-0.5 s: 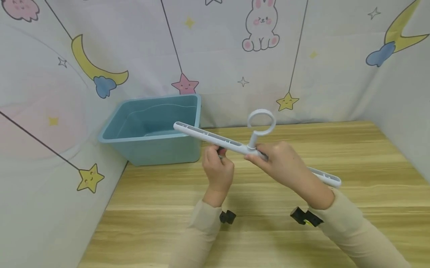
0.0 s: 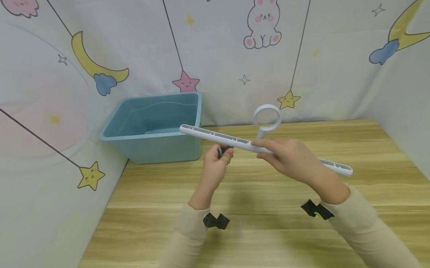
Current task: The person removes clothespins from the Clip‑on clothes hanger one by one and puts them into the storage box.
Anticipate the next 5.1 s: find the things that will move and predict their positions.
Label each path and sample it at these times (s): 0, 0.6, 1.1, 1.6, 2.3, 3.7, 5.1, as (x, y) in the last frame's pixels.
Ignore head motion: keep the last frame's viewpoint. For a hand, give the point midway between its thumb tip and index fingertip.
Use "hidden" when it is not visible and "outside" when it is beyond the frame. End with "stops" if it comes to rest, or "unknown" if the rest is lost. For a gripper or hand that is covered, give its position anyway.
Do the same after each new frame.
white clip-on clothes hanger: (260, 148) (257, 144) (254, 146) (253, 148) (260, 143) (275, 139) (273, 150)
dark teal clothespin: (222, 151) (224, 156) (217, 154) (219, 155) (216, 149) (176, 117) hidden
left hand: (229, 149) (229, 149) (224, 147) (218, 147) (218, 145) (180, 115) (188, 121)
right hand: (251, 151) (248, 148) (244, 149) (243, 151) (251, 144) (267, 142) (264, 152)

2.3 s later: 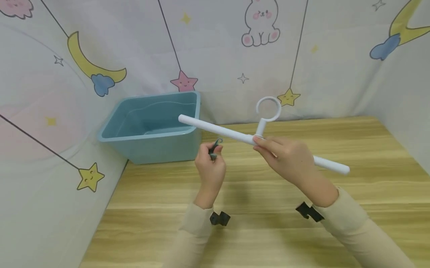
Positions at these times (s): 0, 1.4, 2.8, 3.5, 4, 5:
white clip-on clothes hanger: (259, 142) (274, 138) (271, 150) (268, 165) (263, 176) (254, 188)
dark teal clothespin: (214, 149) (174, 117) hidden hidden hidden hidden
left hand: (217, 145) (178, 115) (186, 121) (189, 144) (194, 158) unknown
right hand: (249, 144) (265, 141) (263, 152) (259, 165) (256, 176) (248, 188)

